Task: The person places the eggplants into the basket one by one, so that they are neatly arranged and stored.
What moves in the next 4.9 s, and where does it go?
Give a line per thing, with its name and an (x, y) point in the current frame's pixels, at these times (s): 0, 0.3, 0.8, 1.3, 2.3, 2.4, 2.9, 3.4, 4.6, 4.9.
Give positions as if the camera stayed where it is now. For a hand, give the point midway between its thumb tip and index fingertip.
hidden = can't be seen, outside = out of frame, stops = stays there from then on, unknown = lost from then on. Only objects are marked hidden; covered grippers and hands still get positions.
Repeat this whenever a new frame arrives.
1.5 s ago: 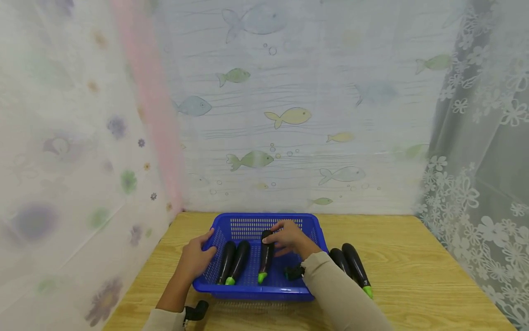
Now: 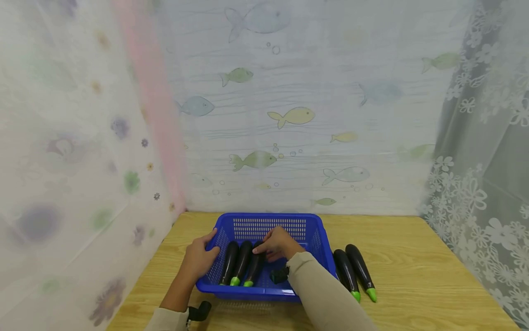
right hand: (257, 247) (258, 248) (258, 248) (260, 244) (283, 230) (288, 228) (315, 222) (334, 232) (351, 251) (354, 250)

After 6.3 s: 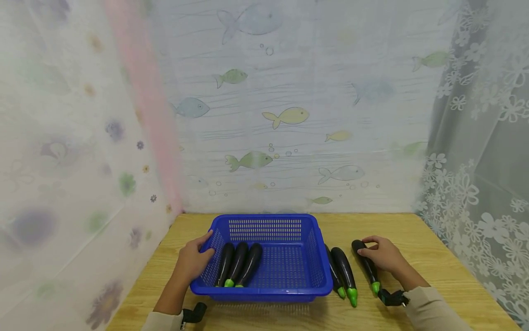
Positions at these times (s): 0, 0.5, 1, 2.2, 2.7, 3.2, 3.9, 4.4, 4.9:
dark purple eggplant: (366, 265) (362, 255) (357, 246) (335, 237) (322, 236) (308, 236) (290, 244) (278, 252) (273, 260)
right hand: (358, 245) (357, 236) (353, 228) (330, 217) (318, 216) (305, 216) (288, 225) (278, 233) (272, 240)

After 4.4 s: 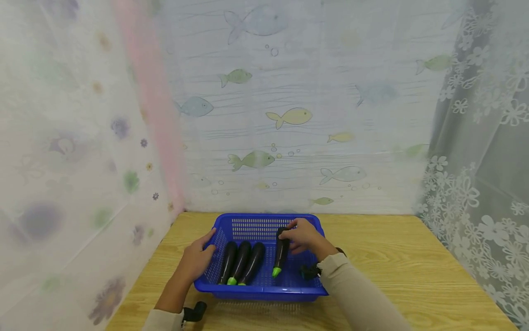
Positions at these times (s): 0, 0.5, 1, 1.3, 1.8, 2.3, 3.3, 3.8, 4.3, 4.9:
dark purple eggplant: (281, 251) (276, 259) (270, 262) stops
right hand: (281, 233) (275, 240) (271, 246) (271, 248) (272, 248) (273, 246) (280, 232) (299, 227) (321, 228) (335, 242)

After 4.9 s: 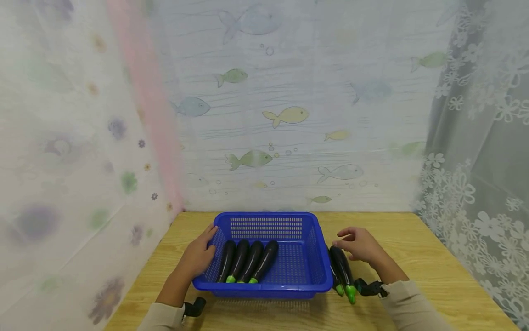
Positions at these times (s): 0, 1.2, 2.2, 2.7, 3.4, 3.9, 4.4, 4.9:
dark purple eggplant: (343, 271) (344, 271) (351, 268) (352, 265) (350, 252) (344, 243) (334, 239) (324, 237)
right hand: (333, 240) (337, 252) (346, 245) (345, 243) (346, 231) (341, 221) (333, 217) (323, 215)

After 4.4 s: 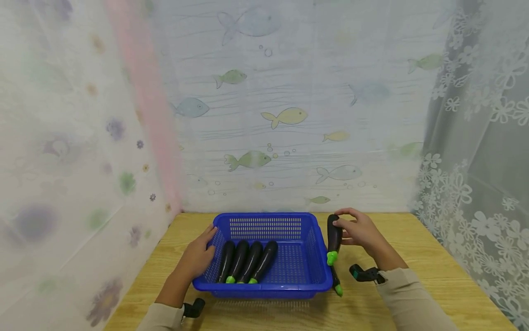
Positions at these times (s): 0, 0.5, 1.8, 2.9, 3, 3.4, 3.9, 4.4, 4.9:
dark purple eggplant: (334, 238) (325, 236) (295, 242) (286, 253) (286, 254) (286, 258) (283, 259) stops
right hand: (332, 217) (322, 215) (291, 222) (285, 235) (285, 237) (283, 242) stops

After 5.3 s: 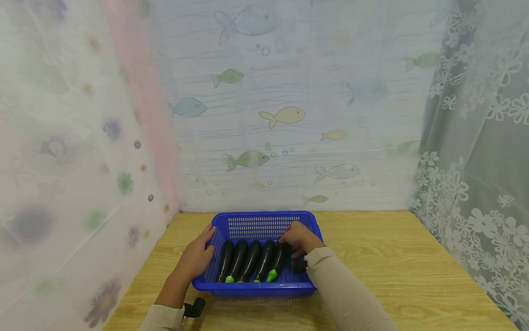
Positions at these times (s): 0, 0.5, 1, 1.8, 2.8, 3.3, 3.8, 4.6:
dark purple eggplant: hidden hidden hidden (327, 265) (327, 264) (333, 263) (336, 262) (338, 250)
right hand: (279, 241) (279, 232) (282, 222) (306, 216) (320, 243) (332, 241) (329, 245) (334, 234)

